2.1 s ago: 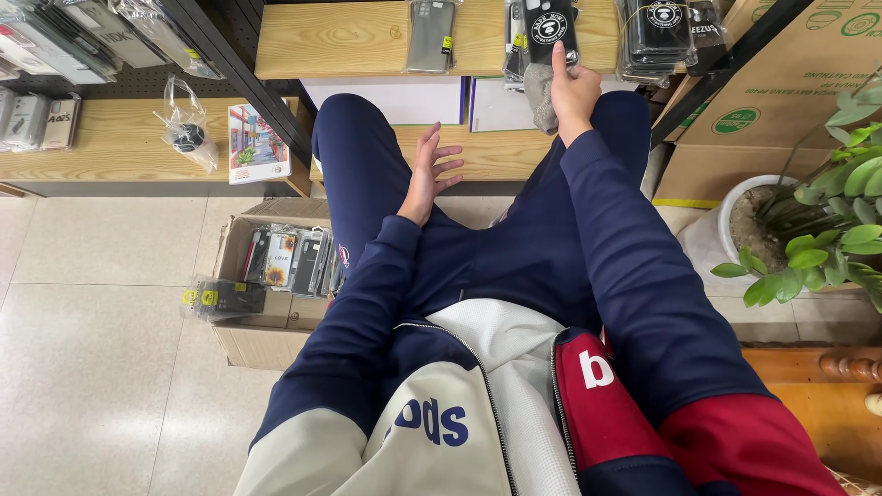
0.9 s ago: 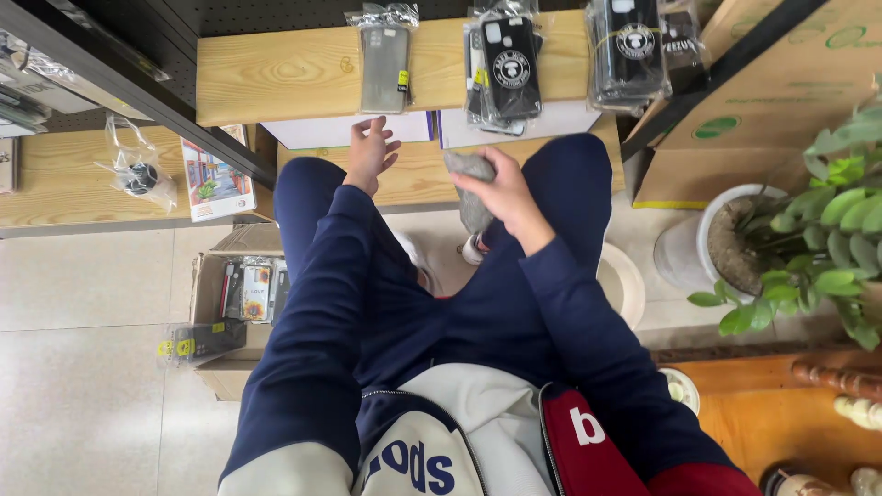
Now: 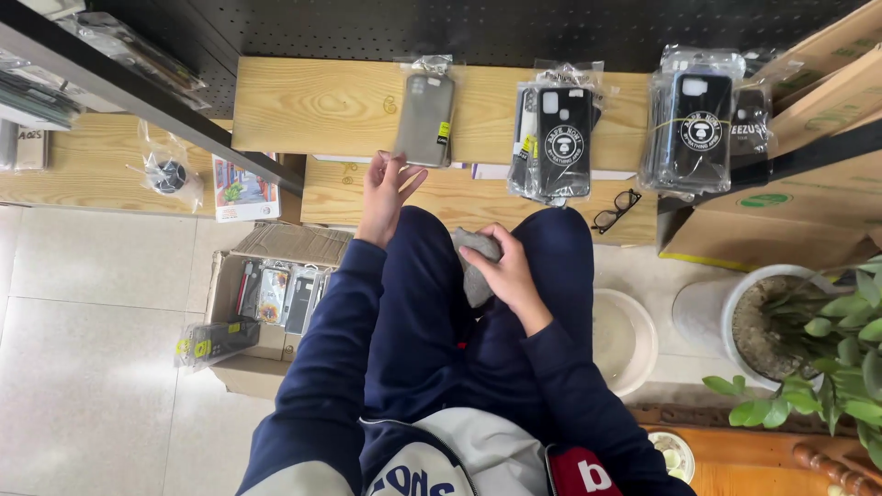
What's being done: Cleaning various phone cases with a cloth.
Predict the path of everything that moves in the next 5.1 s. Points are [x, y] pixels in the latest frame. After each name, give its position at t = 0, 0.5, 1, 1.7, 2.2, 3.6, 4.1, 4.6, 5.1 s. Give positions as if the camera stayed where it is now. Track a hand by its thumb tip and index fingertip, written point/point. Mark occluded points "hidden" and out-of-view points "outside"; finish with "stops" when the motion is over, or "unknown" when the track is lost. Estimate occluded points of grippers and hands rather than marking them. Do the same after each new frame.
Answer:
grey cleaning cloth: [475, 262] [456, 269] [434, 268] [430, 297] [440, 330] [432, 336] [440, 327] [443, 332] [456, 318]
translucent grey phone case in wrapper: [425, 118] [375, 152] [358, 213] [382, 249] [409, 267] [403, 278] [410, 277] [407, 271] [421, 277]
left hand: [400, 157]/[394, 165] [410, 192]/[389, 175] [378, 256]/[371, 227] [388, 292]/[390, 253] [411, 313]/[405, 268] [375, 291]/[400, 273] [385, 289]/[418, 276] [378, 282]/[412, 268] [389, 283]/[426, 277]
right hand: [459, 252]/[472, 242] [437, 262]/[447, 249] [413, 262]/[423, 249] [415, 286]/[424, 276] [425, 320]/[435, 309] [415, 327]/[408, 324] [421, 318]/[417, 312] [422, 322]/[421, 313] [441, 303]/[440, 297]

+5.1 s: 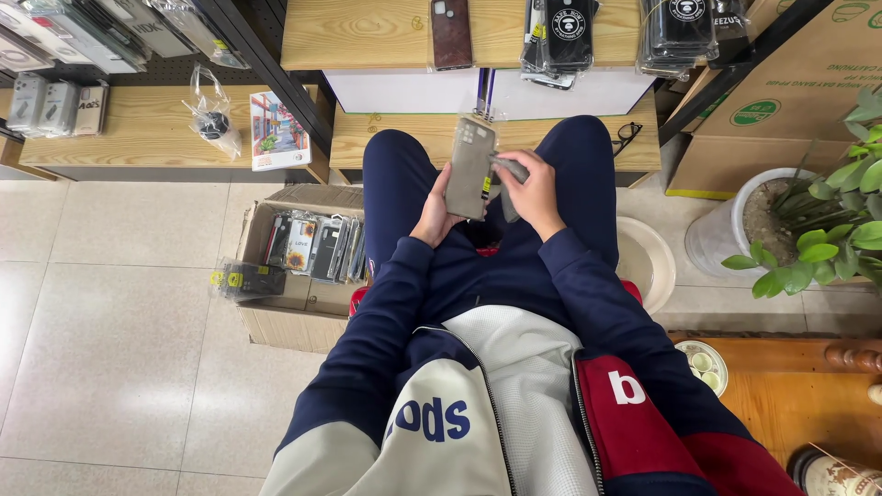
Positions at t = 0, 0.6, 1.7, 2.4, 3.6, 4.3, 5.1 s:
grey cleaning cloth: [510, 180] [516, 175] [495, 188] [512, 175] [489, 199] [497, 189] [508, 181]
left hand: [445, 159]/[474, 171] [461, 163]/[479, 175] [450, 161]/[464, 166] [469, 166]/[479, 174] [444, 156]/[465, 167] [449, 158]/[469, 167] [452, 160]/[475, 169]
right hand: [496, 166]/[495, 158] [507, 157]/[509, 149] [478, 177]/[476, 168] [502, 156]/[502, 148] [468, 200]/[465, 192] [477, 181]/[477, 170] [491, 168]/[492, 160]

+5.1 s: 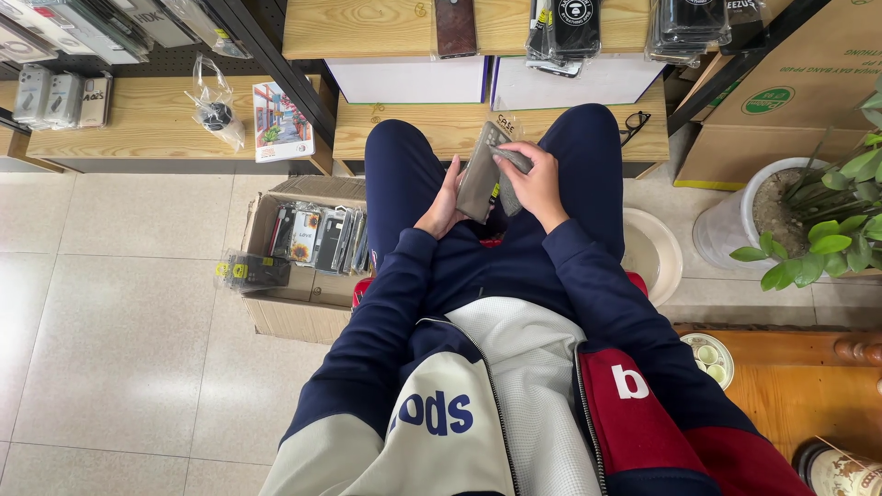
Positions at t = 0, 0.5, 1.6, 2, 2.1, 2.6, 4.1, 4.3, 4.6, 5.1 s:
grey cleaning cloth: [511, 174] [506, 178] [510, 173] [512, 171] [503, 176] [490, 195] [513, 171] [508, 175] [491, 190] [487, 194]
left hand: [454, 154]/[478, 162] [448, 151]/[475, 162] [455, 155]/[489, 170] [462, 158]/[489, 176] [465, 154]/[489, 173] [440, 149]/[477, 164] [456, 154]/[484, 167] [453, 153]/[483, 164] [437, 152]/[467, 157] [430, 149]/[465, 154]
right hand: [494, 161]/[494, 152] [487, 167]/[486, 158] [490, 160]/[492, 151] [494, 158]/[494, 150] [486, 164]/[487, 157] [472, 196]/[470, 185] [500, 155]/[502, 147] [489, 166]/[488, 156] [474, 189]/[472, 178] [467, 191]/[464, 182]

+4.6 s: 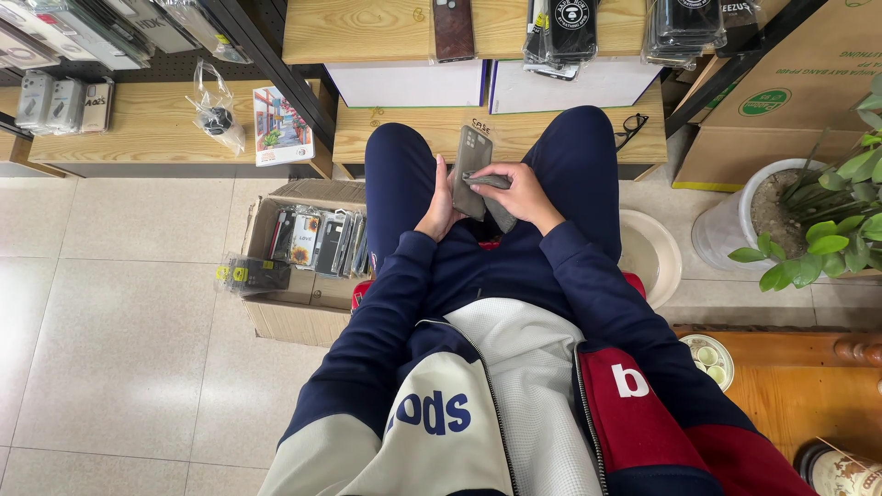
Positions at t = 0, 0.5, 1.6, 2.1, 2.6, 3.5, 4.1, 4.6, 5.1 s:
grey cleaning cloth: [492, 192] [487, 195] [493, 192] [492, 196] [495, 188] [516, 168] stops
translucent grey phone case in wrapper: [471, 169] [468, 165] [481, 174] [456, 154] [447, 154] [476, 163] [480, 165] [484, 171] [485, 170]
left hand: [438, 154]/[467, 159] [431, 151]/[466, 155] [463, 139]/[481, 163] [449, 152]/[457, 154] [439, 155]/[447, 154] [461, 166]/[470, 167] [469, 168]/[473, 164] [477, 179]/[479, 163] [475, 177]/[479, 164]
right hand: [474, 191]/[473, 179] [468, 193]/[465, 183] [474, 190]/[472, 180] [471, 194]/[470, 183] [475, 182]/[474, 169] [503, 150]/[506, 140] [510, 146]/[513, 136] stops

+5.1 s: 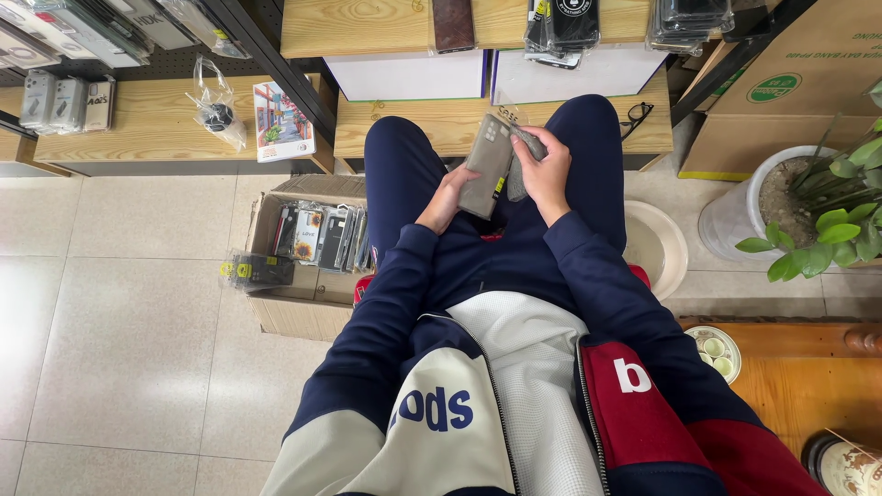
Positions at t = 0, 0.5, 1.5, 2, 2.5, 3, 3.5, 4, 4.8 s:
grey cleaning cloth: [521, 160] [518, 162] [500, 181] [522, 160] [522, 158] [509, 167] [496, 184] stops
translucent grey phone case in wrapper: [485, 165] [479, 161] [452, 147] [486, 166] [489, 167] [483, 171] [481, 165] [481, 164] [474, 155]
left hand: [476, 173]/[480, 159] [468, 163]/[474, 161] [444, 152]/[454, 152] [487, 177]/[485, 154] [490, 181]/[490, 163] [471, 156]/[488, 168] [460, 152]/[482, 162] [460, 153]/[483, 163] [463, 159]/[477, 159]
right hand: [512, 139]/[515, 131] [508, 143]/[509, 133] [481, 168]/[481, 157] [513, 136]/[516, 128] [513, 135]/[516, 127] [491, 151]/[492, 141] [478, 171]/[475, 161] stops

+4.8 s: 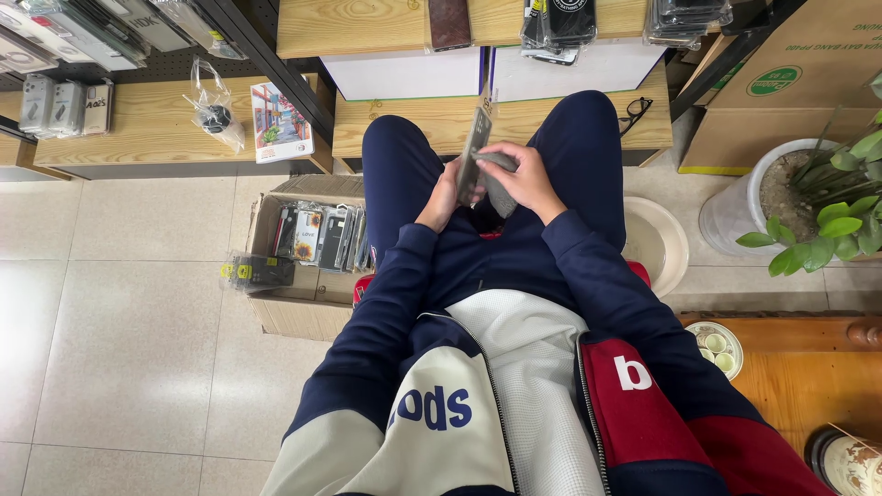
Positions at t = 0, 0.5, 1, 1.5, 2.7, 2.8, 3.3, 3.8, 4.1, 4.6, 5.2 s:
grey cleaning cloth: [498, 179] [508, 164] [510, 163] [520, 155] [493, 183] [493, 183] [495, 181] [500, 177] [514, 163] [505, 172] [511, 165]
translucent grey phone case in wrapper: [473, 152] [461, 148] [475, 152] [494, 176] [480, 165] [479, 161] [464, 150] [466, 151] [482, 161] [461, 146] [470, 153]
left hand: [462, 155]/[476, 155] [467, 156]/[466, 157] [472, 158]/[475, 161] [495, 186]/[493, 181] [453, 146]/[463, 160] [461, 147]/[466, 160] [448, 151]/[462, 153] [461, 152]/[471, 162] [479, 162]/[482, 175] [453, 150]/[462, 157] [460, 154]/[468, 165]
right hand: [480, 165]/[477, 154] [492, 147]/[493, 137] [494, 149]/[496, 137] [503, 142]/[502, 133] [474, 183]/[469, 173] [473, 183]/[469, 173] [475, 178]/[472, 167] [481, 169]/[477, 156] [496, 150]/[496, 139] [487, 157]/[487, 146] [495, 149]/[494, 140]

